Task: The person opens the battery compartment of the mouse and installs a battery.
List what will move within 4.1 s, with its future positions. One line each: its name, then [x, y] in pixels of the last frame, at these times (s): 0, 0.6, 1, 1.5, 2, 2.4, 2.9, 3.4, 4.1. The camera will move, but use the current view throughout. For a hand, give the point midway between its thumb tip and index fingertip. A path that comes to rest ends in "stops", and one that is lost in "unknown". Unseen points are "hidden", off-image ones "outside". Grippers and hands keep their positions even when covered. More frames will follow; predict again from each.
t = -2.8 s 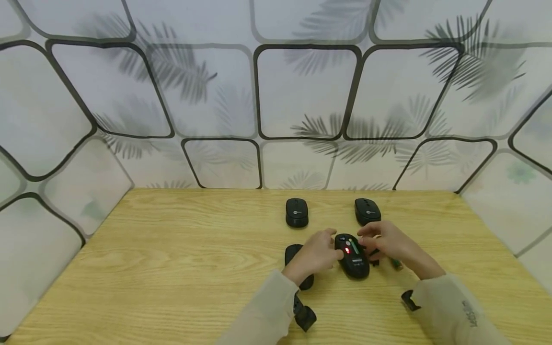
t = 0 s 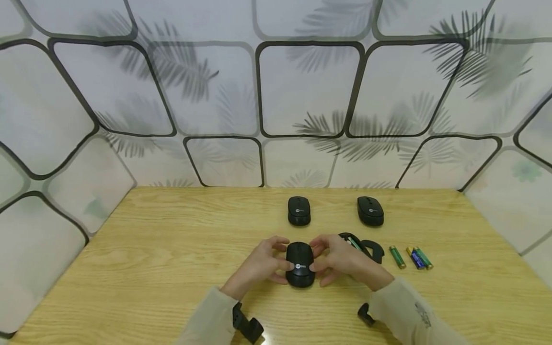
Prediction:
black wireless mouse: [300, 265] [301, 255] [304, 251] [306, 256] [306, 257] [306, 253] [305, 253] [305, 247] [305, 259]
left hand: [293, 254] [294, 247] [296, 242] [297, 246] [297, 247] [296, 244] [294, 249] [300, 247] [304, 245]
right hand: [309, 257] [308, 247] [312, 240] [314, 246] [314, 246] [313, 245] [315, 247] [313, 252] [308, 238]

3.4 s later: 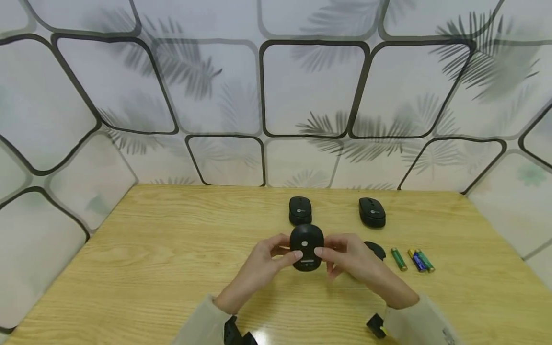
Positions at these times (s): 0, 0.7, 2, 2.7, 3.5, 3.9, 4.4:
black wireless mouse: [307, 247] [306, 260] [309, 262] [308, 262] [306, 261] [303, 258] [300, 256]
black battery cover: [310, 232] [311, 239] [313, 239] [312, 239] [337, 214] [346, 217] [335, 235]
right hand: [314, 253] [310, 239] [309, 243] [306, 241] [337, 216] [346, 217] [335, 232]

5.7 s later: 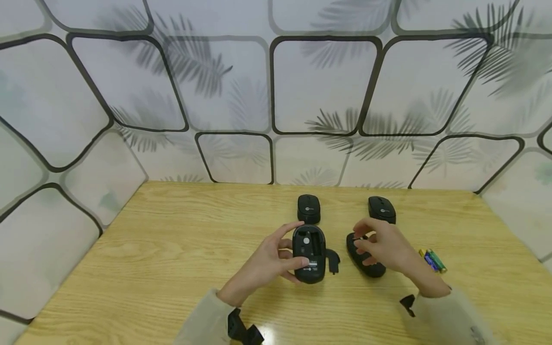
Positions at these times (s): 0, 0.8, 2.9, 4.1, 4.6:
green AA battery: [437, 261] hidden hidden hidden [426, 239]
right hand: [353, 237] [393, 230] unknown

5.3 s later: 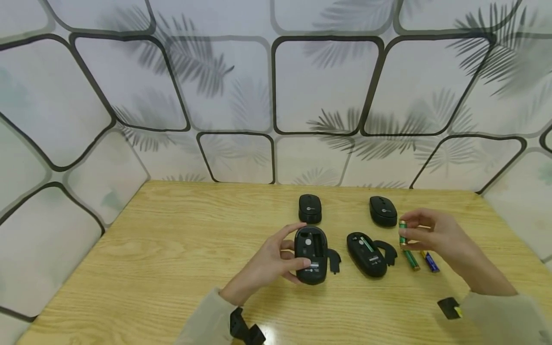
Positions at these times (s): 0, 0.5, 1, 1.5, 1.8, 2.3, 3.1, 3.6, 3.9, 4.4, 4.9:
green AA battery: [403, 233] [382, 236] [368, 234] [354, 233] [346, 233] [333, 233] [321, 240] [317, 244] [316, 241] [316, 243] [316, 245]
right hand: [397, 227] [378, 227] [364, 227] [352, 226] [342, 224] [331, 224] [320, 231] [320, 228] [313, 233] [311, 238] [312, 240]

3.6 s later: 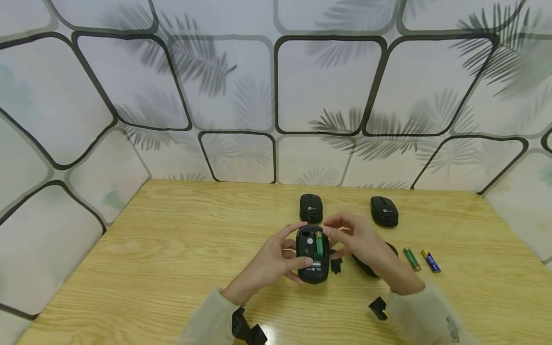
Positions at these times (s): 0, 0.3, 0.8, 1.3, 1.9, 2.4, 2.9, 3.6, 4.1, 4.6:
black wireless mouse: [312, 254] [311, 251] [310, 252] [312, 254] [310, 254] [301, 251] [299, 258] [301, 261] stops
green AA battery: [319, 243] [317, 240] [317, 243] [318, 245] [316, 246] [307, 242] [304, 250] [306, 252] stops
left hand: [310, 240] [308, 238] [308, 240] [310, 242] [308, 242] [299, 242] [296, 248] [298, 250] [298, 250] [292, 237]
right hand: [321, 228] [315, 233] [313, 238] [313, 240] [313, 243] [311, 242] [308, 252] [307, 258] [310, 256] [325, 226]

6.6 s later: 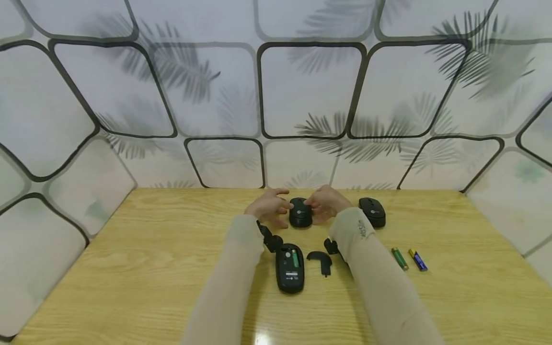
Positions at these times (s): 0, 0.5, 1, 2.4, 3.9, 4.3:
black wireless mouse: [300, 213] [299, 210] [298, 200] [298, 215] [311, 253] [310, 253]
left hand: [291, 199] [292, 201] [290, 192] [289, 205] [299, 242] [299, 241]
right hand: [305, 203] [304, 204] [302, 192] [307, 204] [319, 241] [319, 241]

